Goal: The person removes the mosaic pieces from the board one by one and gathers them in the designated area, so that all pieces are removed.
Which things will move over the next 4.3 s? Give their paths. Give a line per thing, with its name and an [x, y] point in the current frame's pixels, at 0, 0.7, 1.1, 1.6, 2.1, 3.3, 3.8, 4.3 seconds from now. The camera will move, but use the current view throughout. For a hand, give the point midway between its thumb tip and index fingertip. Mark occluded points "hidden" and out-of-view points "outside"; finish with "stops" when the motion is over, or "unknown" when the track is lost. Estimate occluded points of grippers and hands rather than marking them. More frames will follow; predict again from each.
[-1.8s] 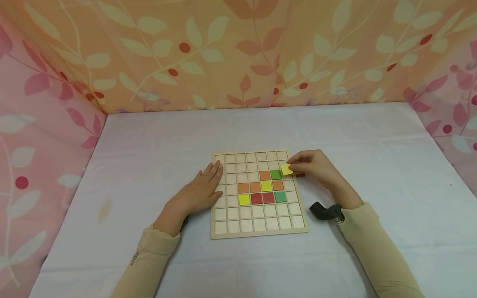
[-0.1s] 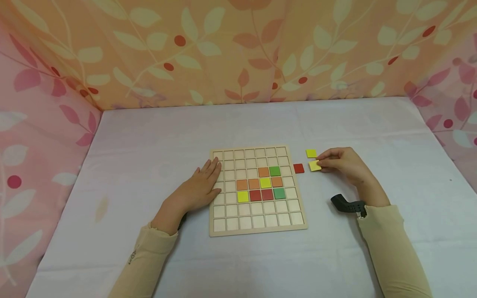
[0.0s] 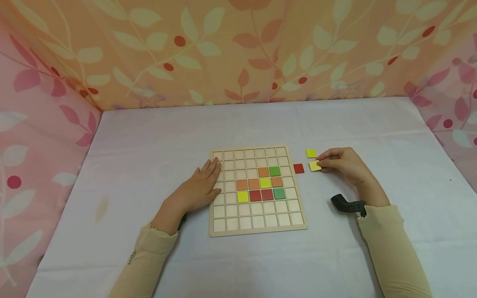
right hand: [318, 163] [319, 162] [319, 162] [318, 162] [318, 160] [280, 162] [269, 167] [266, 170]

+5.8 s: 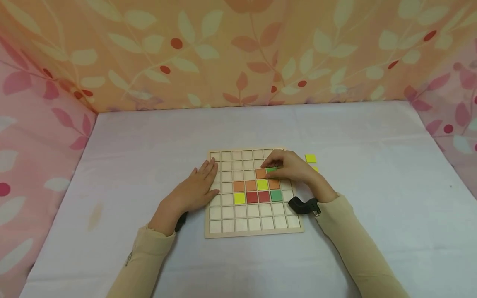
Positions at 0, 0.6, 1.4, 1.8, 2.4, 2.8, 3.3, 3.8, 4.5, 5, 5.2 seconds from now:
orange square tile: [261, 174] [261, 174] [261, 174] [261, 173] [263, 173] [268, 174] [273, 175] [279, 174] [289, 174] [297, 174] [300, 175]
right hand: [263, 174] [262, 174] [262, 172] [263, 169] [265, 169] [270, 170] [275, 171] [281, 170] [291, 170] [301, 171] [304, 171]

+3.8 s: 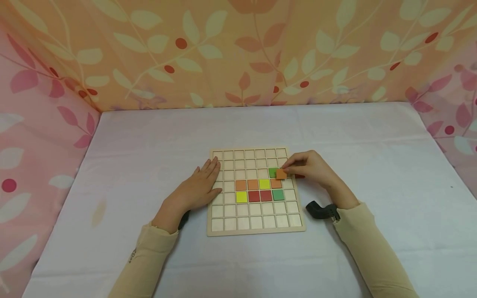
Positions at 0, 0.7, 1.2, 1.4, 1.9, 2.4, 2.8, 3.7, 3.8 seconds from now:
orange square tile: [281, 174] [291, 173] [299, 174] [302, 174] [304, 174] [310, 173] [317, 173] [329, 171] [330, 172]
right hand: [283, 170] [293, 169] [303, 170] [306, 171] [308, 171] [314, 170] [321, 170] [333, 167] [334, 167]

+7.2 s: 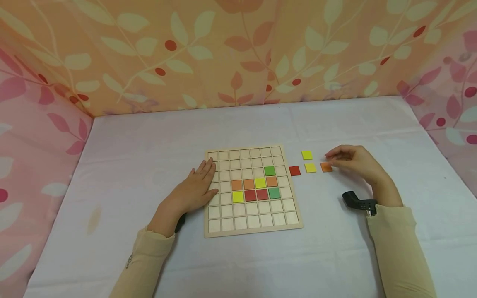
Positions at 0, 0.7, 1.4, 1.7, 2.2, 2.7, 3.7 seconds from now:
right hand: [327, 160] [303, 164] [286, 168] [278, 171] [274, 171] stops

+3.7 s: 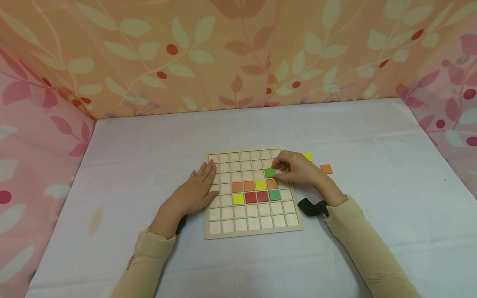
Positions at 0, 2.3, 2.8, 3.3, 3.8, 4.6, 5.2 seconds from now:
lime green square tile: [270, 173] [296, 170] [309, 169] [314, 170] [320, 170] [328, 168] [337, 168]
right hand: [273, 174] [298, 171] [312, 171] [318, 171] [324, 171] [332, 169] [342, 168]

